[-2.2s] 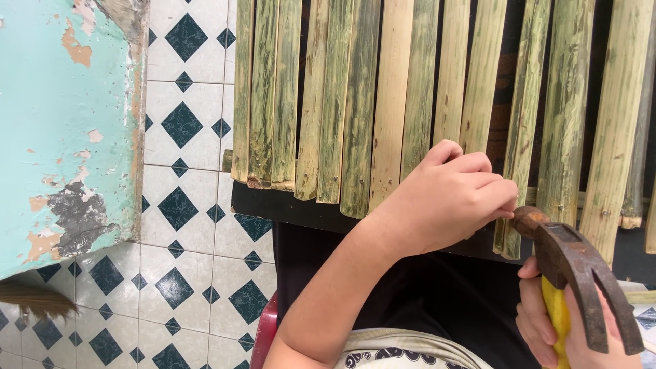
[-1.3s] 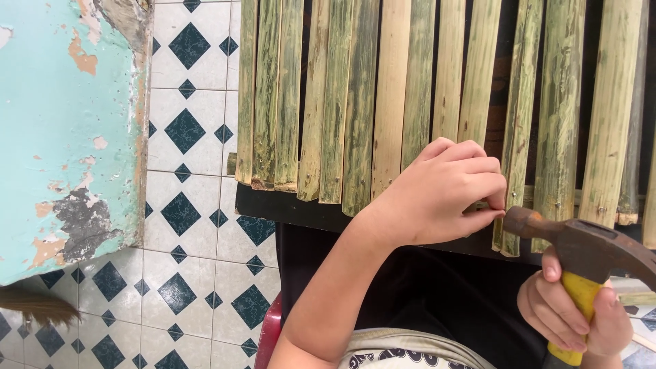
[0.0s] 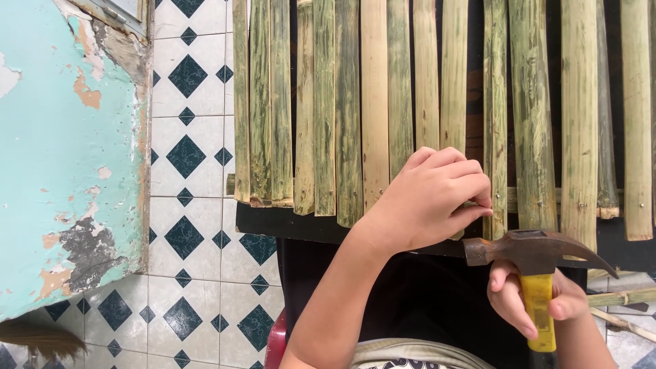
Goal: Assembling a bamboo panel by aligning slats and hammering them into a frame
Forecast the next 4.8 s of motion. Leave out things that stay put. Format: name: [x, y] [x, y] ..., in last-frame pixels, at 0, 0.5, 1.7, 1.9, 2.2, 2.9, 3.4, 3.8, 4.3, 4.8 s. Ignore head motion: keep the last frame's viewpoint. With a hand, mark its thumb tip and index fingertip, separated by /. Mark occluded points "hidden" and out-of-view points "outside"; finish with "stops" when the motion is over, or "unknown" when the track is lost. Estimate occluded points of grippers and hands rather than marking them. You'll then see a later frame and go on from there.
claw hammer with yellow handle: [536, 277] [532, 280] [533, 280] [533, 280] [534, 280] [532, 280] [532, 279] [531, 279] [546, 313] [520, 294]
right hand: [550, 311]/[494, 288] [540, 309]/[477, 277] [530, 298]/[471, 278] [529, 299]/[471, 278] [529, 298]/[472, 278] [529, 297]/[470, 279] [528, 297]/[469, 279] [522, 300]/[497, 302] [553, 346]/[532, 346] [532, 303]/[506, 319]

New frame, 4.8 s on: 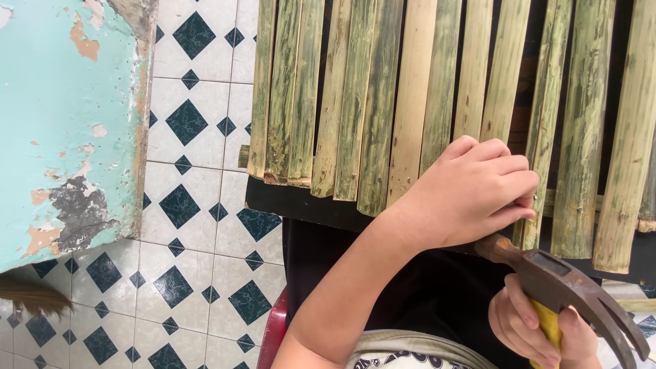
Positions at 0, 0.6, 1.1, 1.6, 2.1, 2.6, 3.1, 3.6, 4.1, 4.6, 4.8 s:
claw hammer with yellow handle: [549, 302] [548, 300] [553, 300] [556, 296] [556, 292] [560, 286] [562, 284] [560, 281] stops
left hand: [530, 214]/[511, 208] [530, 213]/[512, 206] [530, 215]/[511, 208] [530, 213]/[510, 206] [527, 214]/[512, 205] [528, 212]/[512, 204] [527, 210]/[512, 203] [523, 206]/[511, 201] stops
right hand: [566, 315]/[527, 326] [564, 313]/[528, 322] [570, 310]/[531, 321] [573, 304]/[535, 317] [580, 298]/[534, 312] [586, 289]/[535, 304] [588, 283]/[539, 303] [591, 280]/[542, 303] [592, 275]/[541, 305] stops

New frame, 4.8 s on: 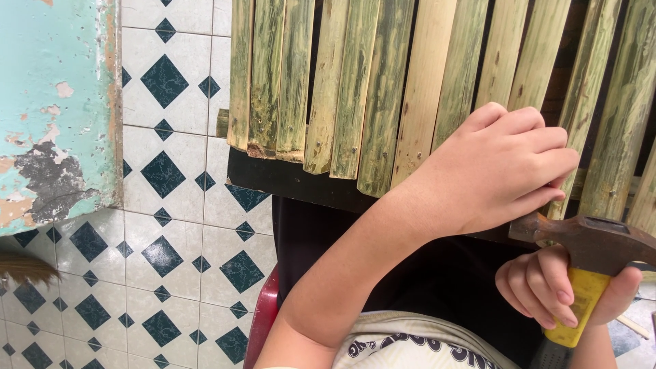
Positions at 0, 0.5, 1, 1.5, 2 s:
claw hammer with yellow handle: [590, 273] [589, 270] [585, 268] [579, 266] [575, 271]
right hand: [636, 274]/[562, 300] [634, 272]/[562, 300] [628, 264]/[561, 297] [608, 268]/[565, 300] [559, 287]/[567, 303]

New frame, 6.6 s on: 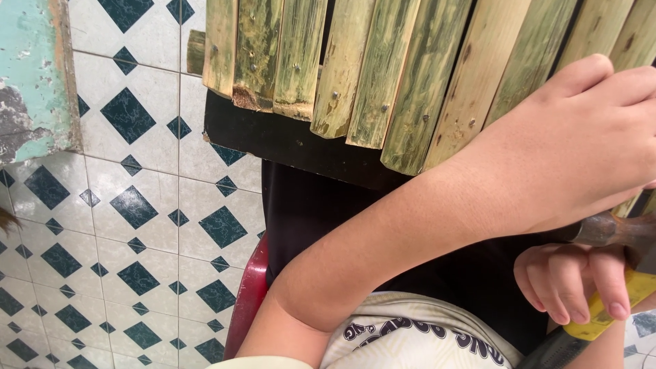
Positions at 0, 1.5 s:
left hand: [633, 139]/[614, 173] [619, 144]/[625, 179]
right hand: outside [627, 299]/[628, 321]

